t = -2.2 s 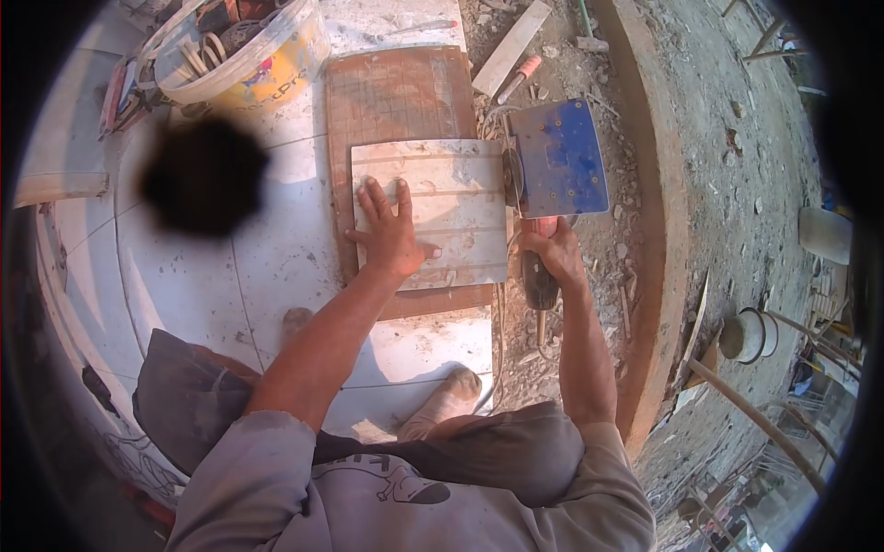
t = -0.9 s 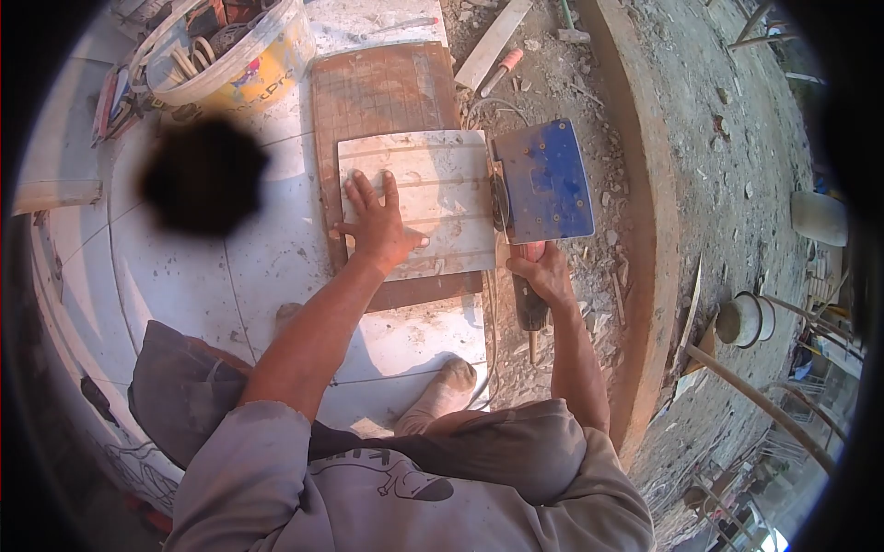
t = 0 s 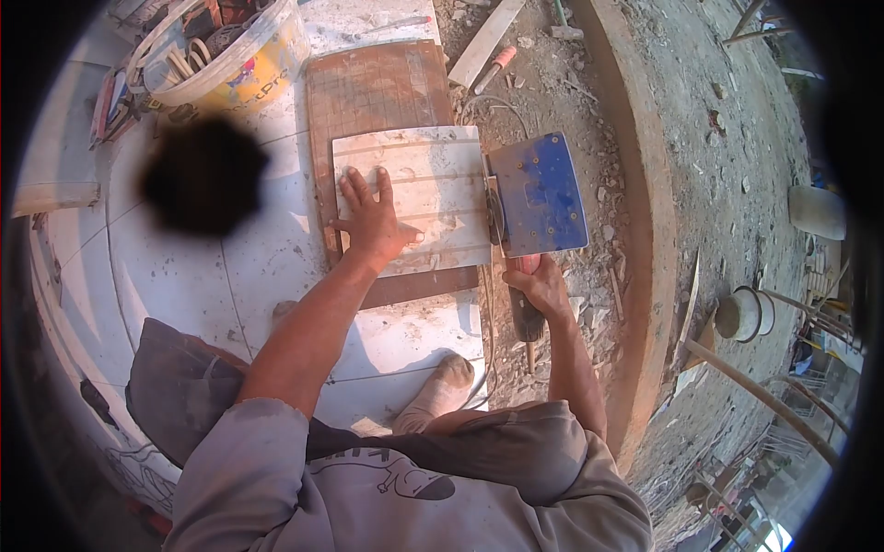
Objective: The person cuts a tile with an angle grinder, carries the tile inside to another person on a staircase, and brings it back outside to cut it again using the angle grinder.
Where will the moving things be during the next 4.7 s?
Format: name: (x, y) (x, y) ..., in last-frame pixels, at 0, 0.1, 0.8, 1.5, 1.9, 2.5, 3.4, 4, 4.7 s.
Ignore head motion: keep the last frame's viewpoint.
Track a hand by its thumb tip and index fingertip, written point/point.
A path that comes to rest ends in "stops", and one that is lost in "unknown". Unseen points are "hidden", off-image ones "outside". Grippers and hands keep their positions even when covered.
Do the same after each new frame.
red angle grinder with blue guard plate: (526, 259) (527, 262) (528, 279) (528, 295) (528, 304) (528, 316) (529, 329) (568, 327) (593, 251)
right hand: (510, 276)/(527, 252) (510, 279)/(527, 255) (512, 295)/(530, 269) (512, 310)/(526, 288) (511, 319)/(526, 297) (512, 329)/(527, 309) (513, 344)/(526, 319) (556, 334)/(566, 317) (596, 254)/(574, 253)

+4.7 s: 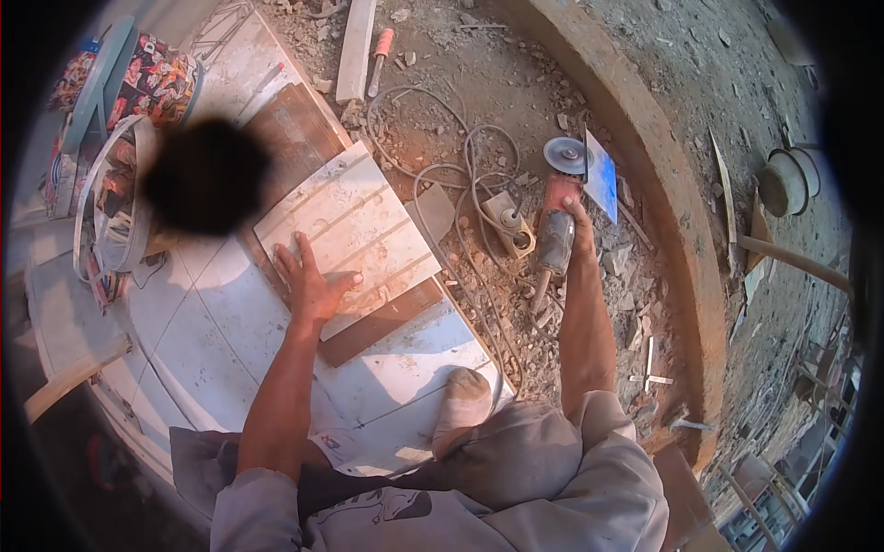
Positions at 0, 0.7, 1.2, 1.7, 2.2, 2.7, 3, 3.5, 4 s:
beige striped ceramic tile: (347, 239) (347, 239) (347, 239) (347, 239) (347, 239) (329, 252) (183, 338) hidden outside
red angle grinder with blue guard plate: (564, 197) (514, 148) (517, 153) (516, 150) (508, 149) (508, 149) (508, 149) hidden hidden
left hand: (357, 281)/(296, 233) (358, 283)/(293, 234) (358, 284)/(295, 236) (359, 282)/(295, 235) (359, 282)/(296, 235) (291, 277)/(264, 271) (155, 411)/(155, 398) unknown
right hand: (568, 199)/(546, 207) (513, 148)/(509, 159) (513, 152)/(519, 160) (508, 162)/(525, 163) (413, 227)/(434, 210) (349, 258)/(367, 260) (145, 389)/(179, 378) unknown

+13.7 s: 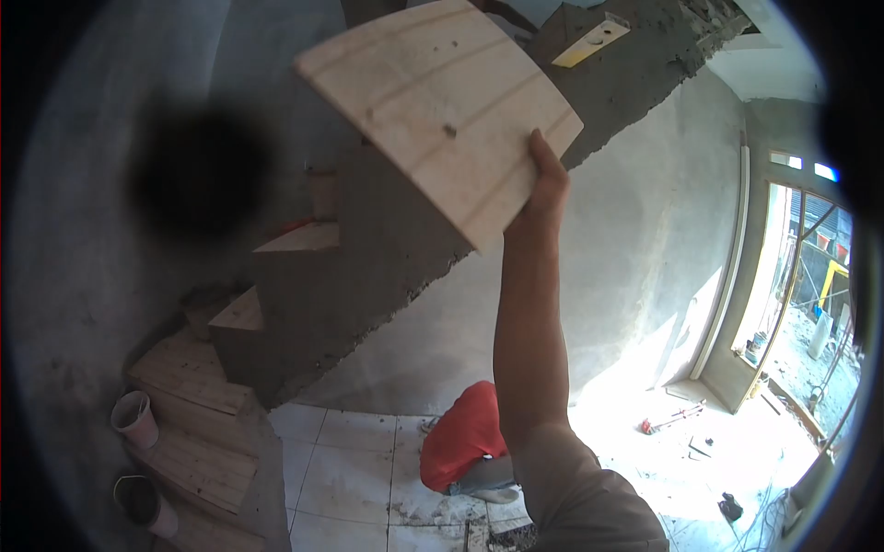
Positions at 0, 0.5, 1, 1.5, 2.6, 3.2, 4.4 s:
beige striped ceramic tile: (445, 108) (313, 491) (275, 542) (273, 551) (320, 524) (337, 528) (340, 544)
left hand: (246, 544)/(260, 544) (237, 500)/(261, 486) (232, 548)/(241, 537) outside (219, 531)/(216, 512) (261, 549)/(249, 514) (260, 528)/(263, 501)
right hand: (531, 162)/(512, 150) (359, 484)/(352, 478) (325, 511)/(329, 498) (335, 512)/(345, 494) (363, 517)/(372, 514) (427, 529)/(420, 523) outside/(410, 548)

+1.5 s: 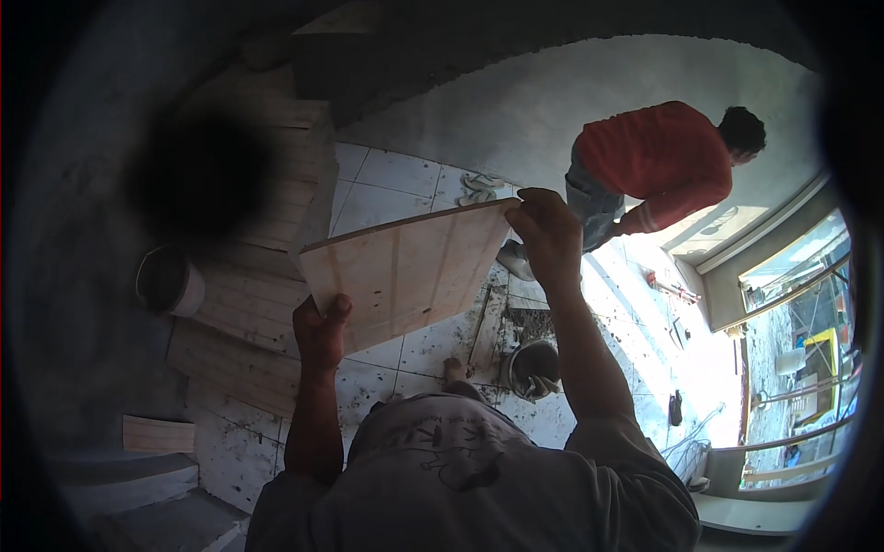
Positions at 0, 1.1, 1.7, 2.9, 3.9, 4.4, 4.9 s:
beige striped ceramic tile: (407, 273) (445, 241) (492, 239) (503, 258) (498, 263) stops
left hand: (345, 294)/(348, 290) (324, 259)/(309, 235) (417, 265)/(404, 215) (416, 234)/(411, 199) (409, 233)/(410, 204) (408, 233)/(406, 207) unknown
right hand: (509, 214)/(518, 196) (520, 229)/(513, 231) (563, 259)/(544, 255) (564, 289)/(548, 277) (556, 290)/(544, 283) stops

